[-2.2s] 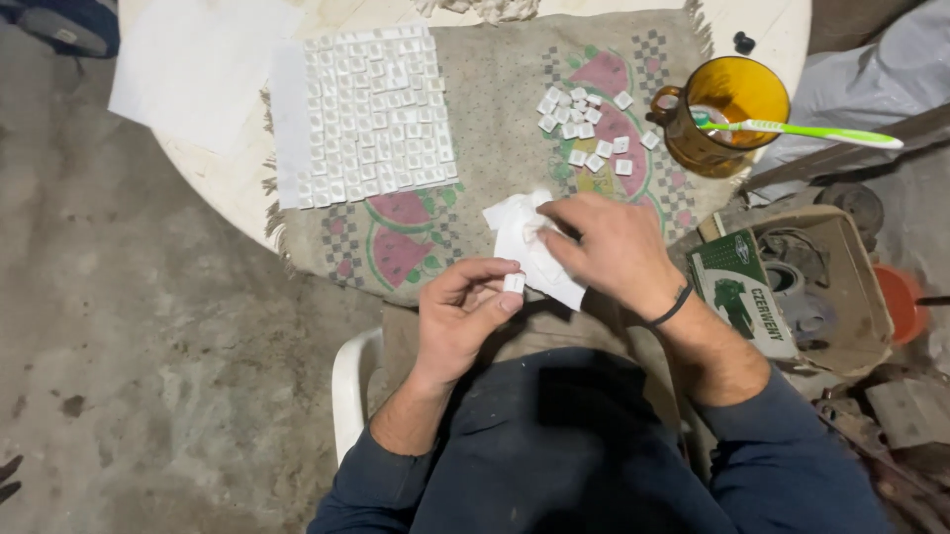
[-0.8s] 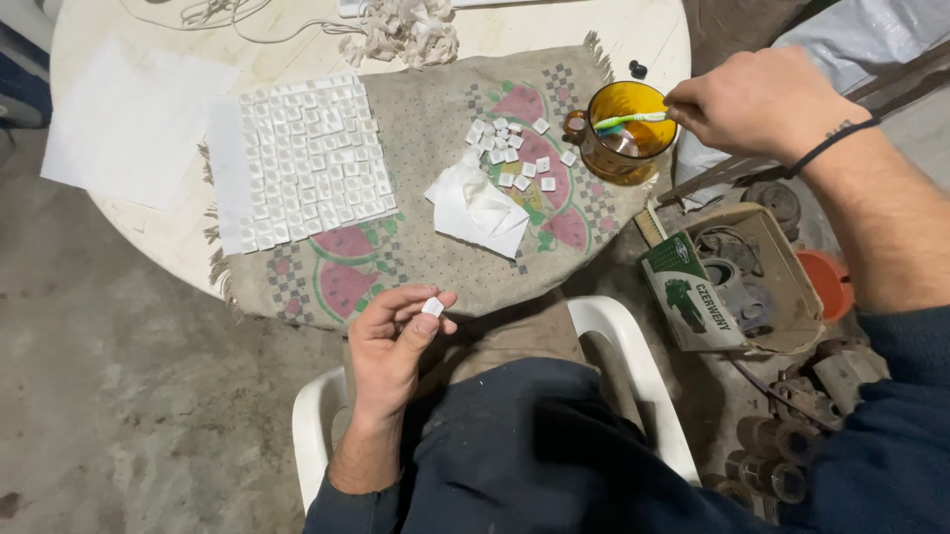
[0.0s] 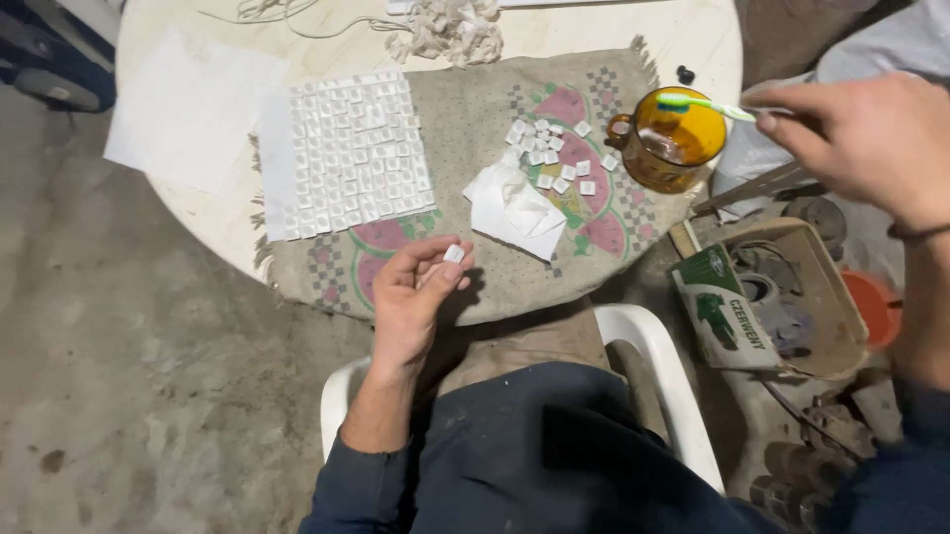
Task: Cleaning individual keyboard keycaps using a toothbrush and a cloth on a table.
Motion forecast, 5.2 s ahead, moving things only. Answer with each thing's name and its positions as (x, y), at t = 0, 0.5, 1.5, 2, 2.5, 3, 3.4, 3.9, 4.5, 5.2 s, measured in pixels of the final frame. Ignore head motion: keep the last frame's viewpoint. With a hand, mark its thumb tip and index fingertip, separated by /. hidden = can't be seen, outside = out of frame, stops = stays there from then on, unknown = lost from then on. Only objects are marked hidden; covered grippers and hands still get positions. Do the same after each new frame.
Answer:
white keycap: (454, 254) (519, 228) (503, 241) (496, 244) (504, 250) (499, 252) (496, 246) (503, 238) (495, 243) (500, 252)
green and white toothbrush: (739, 114) (571, 248) (567, 271) (560, 275) (561, 276) (565, 273) (552, 283) (554, 278) stops
left hand: (458, 267)/(455, 242) (520, 240)/(521, 215) (514, 257)/(510, 231) (512, 264)/(503, 243) (511, 269)/(507, 242) (507, 269)/(501, 241) (501, 254)/(497, 238) (487, 241)/(500, 235) (499, 253)/(502, 230) (503, 260)/(510, 239)
right hand: (752, 136)/(750, 113) (590, 264)/(580, 237) (579, 285)/(574, 263) (573, 286)/(565, 265) (577, 284)/(573, 262) (577, 290)/(574, 271) (563, 296)/(562, 273) (560, 292)/(565, 271) (565, 294)/(559, 270) (558, 292)/(558, 265)

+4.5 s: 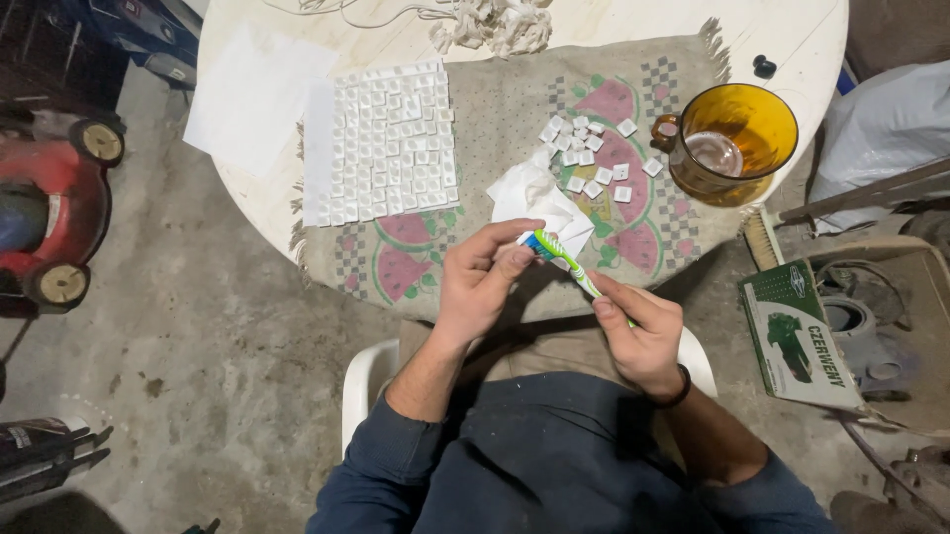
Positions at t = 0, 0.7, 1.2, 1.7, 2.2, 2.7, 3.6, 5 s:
white keycap: (525, 239) (532, 248) (533, 246) (527, 254) (520, 263) (514, 247) (518, 250) (522, 263)
green and white toothbrush: (582, 277) (581, 279) (574, 276) (590, 275) (597, 272) (585, 278) (615, 271) (602, 276)
left hand: (527, 251)/(536, 226) (532, 258)/(545, 235) (528, 250)/(547, 233) (517, 269)/(527, 268) (519, 269)/(531, 266) (510, 256)/(526, 248) (513, 259)/(525, 248) (527, 273)/(533, 270)
right hand: (599, 300)/(596, 274) (591, 298)/(591, 269) (580, 295)/(582, 266) (615, 289)/(601, 262) (625, 286)/(603, 264) (610, 295)/(596, 275) (634, 287)/(622, 261) (630, 289)/(616, 270)

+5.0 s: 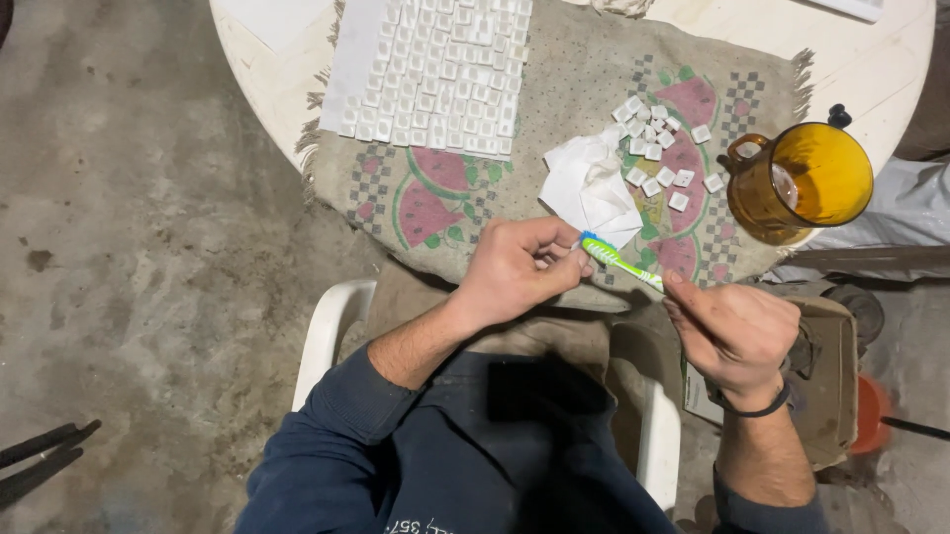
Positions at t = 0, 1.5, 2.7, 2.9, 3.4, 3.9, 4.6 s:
green and white toothbrush: (652, 279) (647, 276) (642, 280) (635, 287) (641, 284) (654, 289) (706, 257)
left hand: (583, 258)/(584, 256) (577, 257)/(575, 257) (572, 254)/(576, 235) (565, 256)/(571, 240) (566, 255)/(573, 243) (572, 264)/(578, 242) (563, 266)/(576, 245)
right hand: (674, 298)/(674, 278) (665, 292)/(668, 272) (657, 299)/(656, 276) (653, 303)/(651, 283) (661, 301)/(661, 277) (669, 305)/(672, 283) (717, 275)/(725, 254)

